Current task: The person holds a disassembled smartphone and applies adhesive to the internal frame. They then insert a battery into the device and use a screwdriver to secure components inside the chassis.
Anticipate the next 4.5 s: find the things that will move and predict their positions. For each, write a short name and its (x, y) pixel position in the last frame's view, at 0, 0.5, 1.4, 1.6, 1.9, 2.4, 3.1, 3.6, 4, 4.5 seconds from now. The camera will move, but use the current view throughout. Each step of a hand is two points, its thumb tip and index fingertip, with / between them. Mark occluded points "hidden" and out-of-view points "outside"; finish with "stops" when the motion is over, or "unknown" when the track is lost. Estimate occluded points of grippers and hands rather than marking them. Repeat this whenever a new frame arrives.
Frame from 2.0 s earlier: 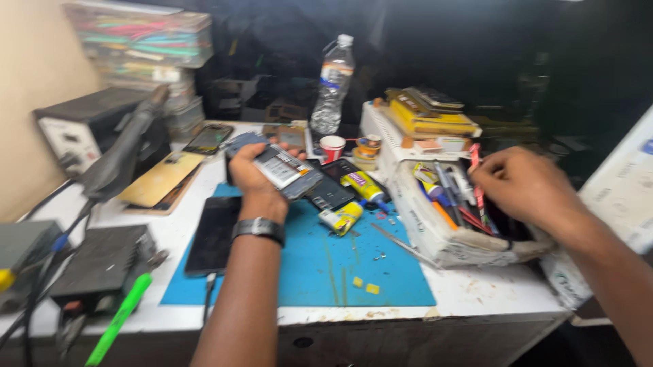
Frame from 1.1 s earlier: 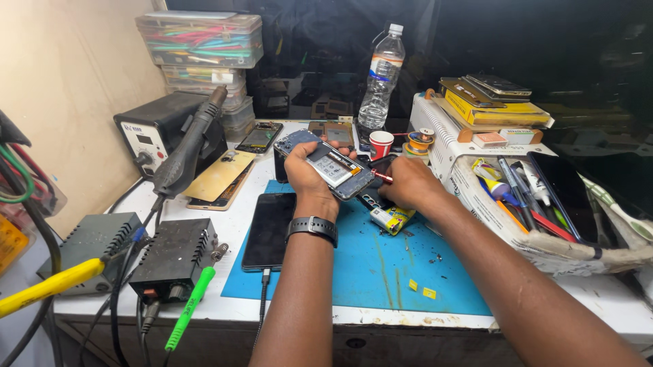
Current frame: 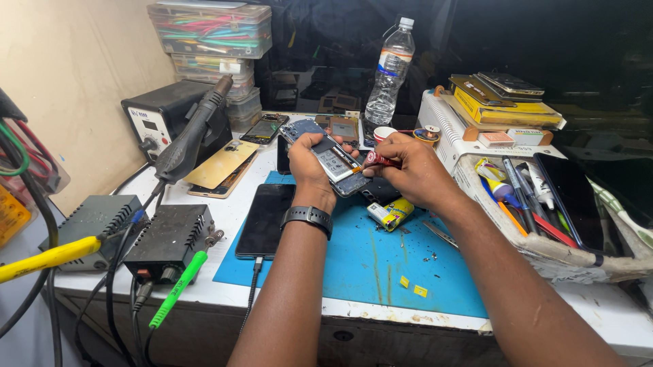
red precision screwdriver: (377, 160) (398, 117) (398, 133) (398, 133) (396, 133) (392, 136) (385, 134) (382, 136) stops
right hand: (371, 173)/(366, 167) (399, 119)/(386, 113) (395, 123)/(423, 100) (393, 124)/(422, 101) (393, 126)/(419, 102) (386, 129)/(412, 107) (388, 128)/(401, 106) (379, 134)/(398, 112) stops

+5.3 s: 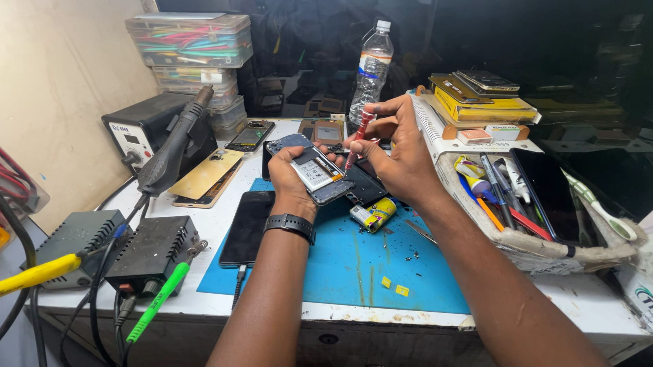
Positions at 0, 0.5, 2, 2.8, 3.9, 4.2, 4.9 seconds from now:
opened smartphone with exposed battery: (310, 169) (312, 167) (305, 163) (338, 175) (348, 188) stops
red precision screwdriver: (358, 139) (375, 131) (383, 176) (381, 132) (370, 155) (384, 110) (384, 127)
left hand: (298, 149)/(317, 142) (297, 152)/(317, 145) (287, 147)/(300, 140) (304, 122)/(357, 153) (318, 128)/(368, 165) (316, 128)/(373, 159) (350, 150)/(375, 168)
right hand: (353, 144)/(372, 114) (361, 135)/(354, 129) (382, 195)/(387, 177) (374, 138)/(379, 141) (362, 163)/(362, 160) (387, 115)/(375, 111) (377, 123)/(405, 100)

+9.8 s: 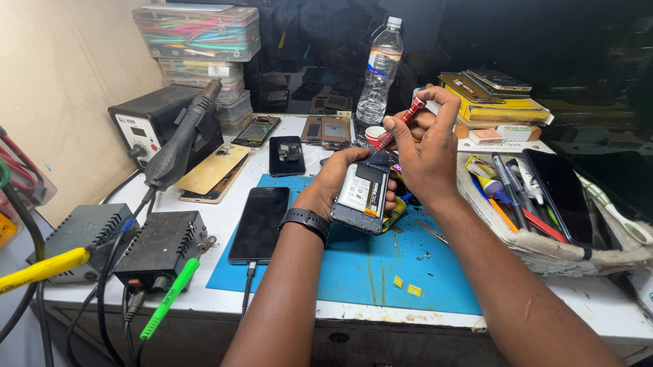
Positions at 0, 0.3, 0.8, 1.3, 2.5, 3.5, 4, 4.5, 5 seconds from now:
red precision screwdriver: (398, 125) (398, 126) (398, 125) (398, 126) (397, 126) (390, 124) (390, 122) (384, 121) (389, 119)
right hand: (393, 119)/(419, 98) (392, 120)/(419, 97) (393, 120)/(419, 97) (392, 120)/(418, 98) (391, 121)/(417, 100) (386, 127)/(403, 103) (377, 133)/(404, 97) (376, 137)/(401, 98) (376, 136)/(405, 94)

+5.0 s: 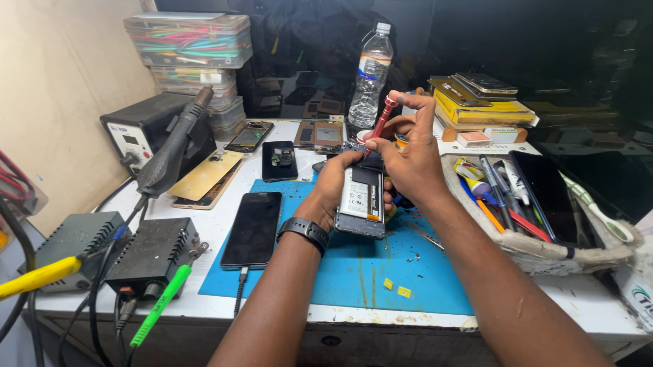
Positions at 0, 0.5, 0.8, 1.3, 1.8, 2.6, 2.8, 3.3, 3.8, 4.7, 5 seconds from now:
opened smartphone with exposed battery: (361, 192) (360, 187) (327, 166) (311, 157) (304, 156) (309, 159) (312, 159) (344, 177) (305, 165) stops
red precision screwdriver: (380, 123) (375, 126) (398, 120) (385, 131) (378, 139) (382, 136) (389, 130) (405, 111) (390, 133) stops
left hand: (357, 152)/(386, 170) (355, 148)/(382, 165) (303, 129)/(340, 138) (256, 135)/(311, 129) (248, 138)/(303, 127) (255, 133)/(310, 128) (259, 132)/(312, 130) (317, 126)/(367, 154) (252, 144)/(303, 139) stops
right hand: (367, 140)/(394, 99) (367, 136)/(394, 100) (386, 127)/(417, 97) (379, 137)/(400, 115) (372, 142)/(396, 122) (374, 142)/(397, 122) (383, 132)/(405, 116) (403, 109)/(434, 94) (385, 136)/(404, 117) (382, 144)/(402, 123) (385, 137)/(406, 117)

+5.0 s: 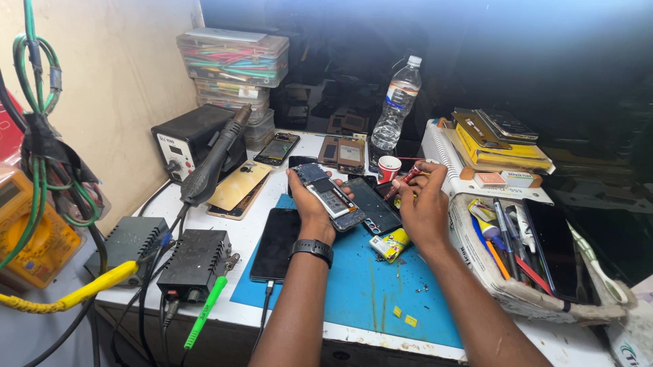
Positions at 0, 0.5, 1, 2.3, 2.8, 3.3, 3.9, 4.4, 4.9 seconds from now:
red precision screwdriver: (403, 180) (398, 177) (409, 175) (362, 204) (361, 203) (362, 206) (364, 204) (384, 175) (389, 181)
left hand: (287, 172)/(329, 172) (281, 175)/(322, 171) (277, 177)/(319, 169) (277, 182)/(320, 174) (280, 185)/(322, 177) (282, 187)/(323, 178) (284, 189)/(325, 179) (284, 188)/(326, 178) (290, 182)/(335, 177)
right hand: (400, 183)/(420, 168) (394, 175)/(418, 163) (407, 176)/(422, 155) (353, 212)/(353, 209) (364, 212)/(354, 209) (366, 216)/(356, 211) (353, 219)/(354, 211) (387, 177)/(374, 172) (382, 178)/(406, 159)

